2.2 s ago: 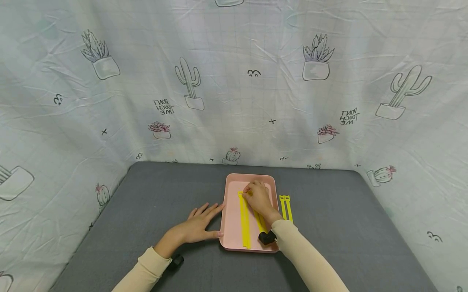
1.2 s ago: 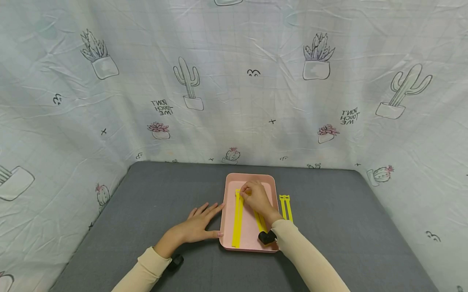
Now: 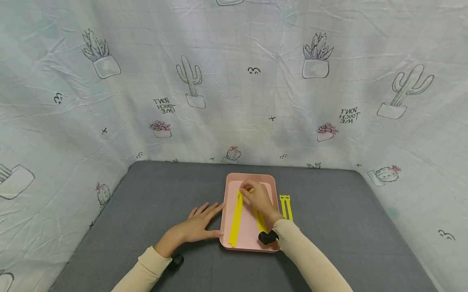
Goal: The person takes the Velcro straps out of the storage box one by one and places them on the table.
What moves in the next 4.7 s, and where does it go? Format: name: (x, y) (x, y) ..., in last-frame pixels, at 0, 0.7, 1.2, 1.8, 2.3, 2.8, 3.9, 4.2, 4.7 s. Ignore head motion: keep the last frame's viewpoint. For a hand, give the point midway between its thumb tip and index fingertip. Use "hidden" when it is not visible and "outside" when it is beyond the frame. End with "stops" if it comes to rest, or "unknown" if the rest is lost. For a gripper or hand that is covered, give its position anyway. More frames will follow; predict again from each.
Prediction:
yellow Velcro strap: (238, 219) (244, 219) (246, 208) (246, 200) (252, 203) (281, 203) (305, 206) (305, 221) (304, 220)
right hand: (238, 191) (239, 192) (239, 193) (241, 182) (251, 176) (280, 168) (297, 193) (298, 198) (295, 200)

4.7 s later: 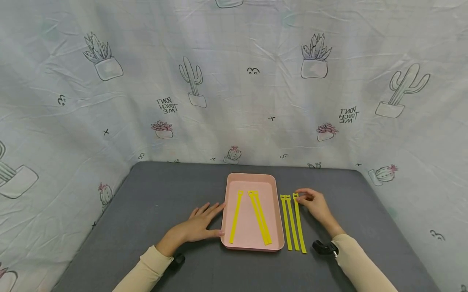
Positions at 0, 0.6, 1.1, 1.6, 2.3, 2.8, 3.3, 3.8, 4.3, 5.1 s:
right hand: (295, 197) (293, 197) (293, 197) (292, 198) (293, 199) (294, 194) (277, 181) (254, 183) (243, 187) (240, 193)

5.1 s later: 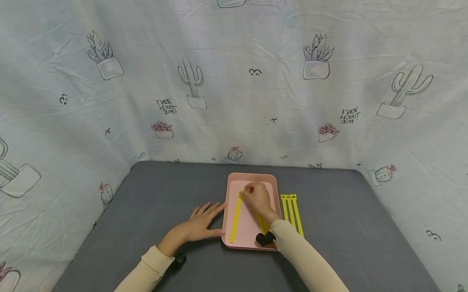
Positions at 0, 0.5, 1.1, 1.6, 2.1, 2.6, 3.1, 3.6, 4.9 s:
yellow Velcro strap: (237, 217) (237, 216) (237, 217) (239, 218) (238, 217) (241, 213) (245, 208) (247, 201) (307, 210)
right hand: (240, 192) (239, 193) (238, 195) (237, 195) (237, 192) (239, 188) (244, 181) (247, 175) (303, 181)

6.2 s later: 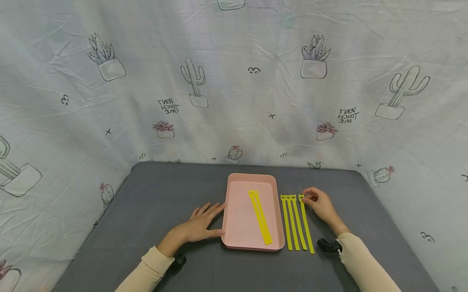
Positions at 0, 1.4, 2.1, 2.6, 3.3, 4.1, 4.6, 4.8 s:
yellow Velcro strap: (306, 224) (305, 212) (313, 217) stops
right hand: (301, 198) (299, 196) (301, 197) (289, 189) (261, 186) (249, 196) stops

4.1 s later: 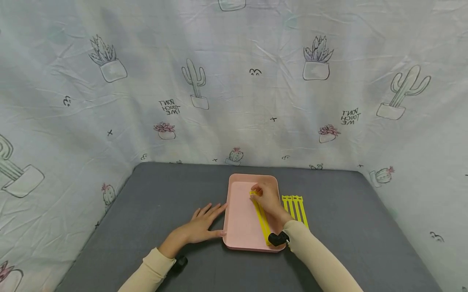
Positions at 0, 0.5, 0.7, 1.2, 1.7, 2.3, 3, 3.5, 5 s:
yellow Velcro strap: (261, 218) (261, 219) (261, 218) (261, 218) (260, 218) (258, 219) (256, 216) (256, 213) (263, 203)
right hand: (249, 194) (249, 195) (250, 195) (249, 194) (249, 193) (248, 194) (248, 188) (249, 186) (260, 175)

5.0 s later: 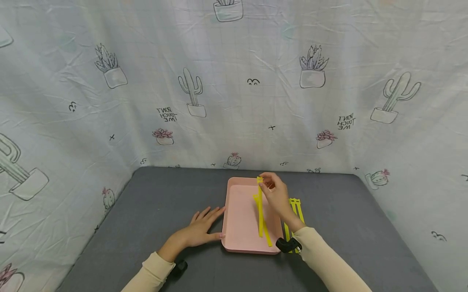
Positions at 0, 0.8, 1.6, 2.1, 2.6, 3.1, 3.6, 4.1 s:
yellow Velcro strap: (260, 208) (264, 210) (282, 198) (292, 196) (305, 209) (317, 219) (319, 219) (321, 211)
right hand: (258, 180) (263, 184) (283, 172) (294, 170) (304, 182) (312, 193) (315, 192) (320, 183)

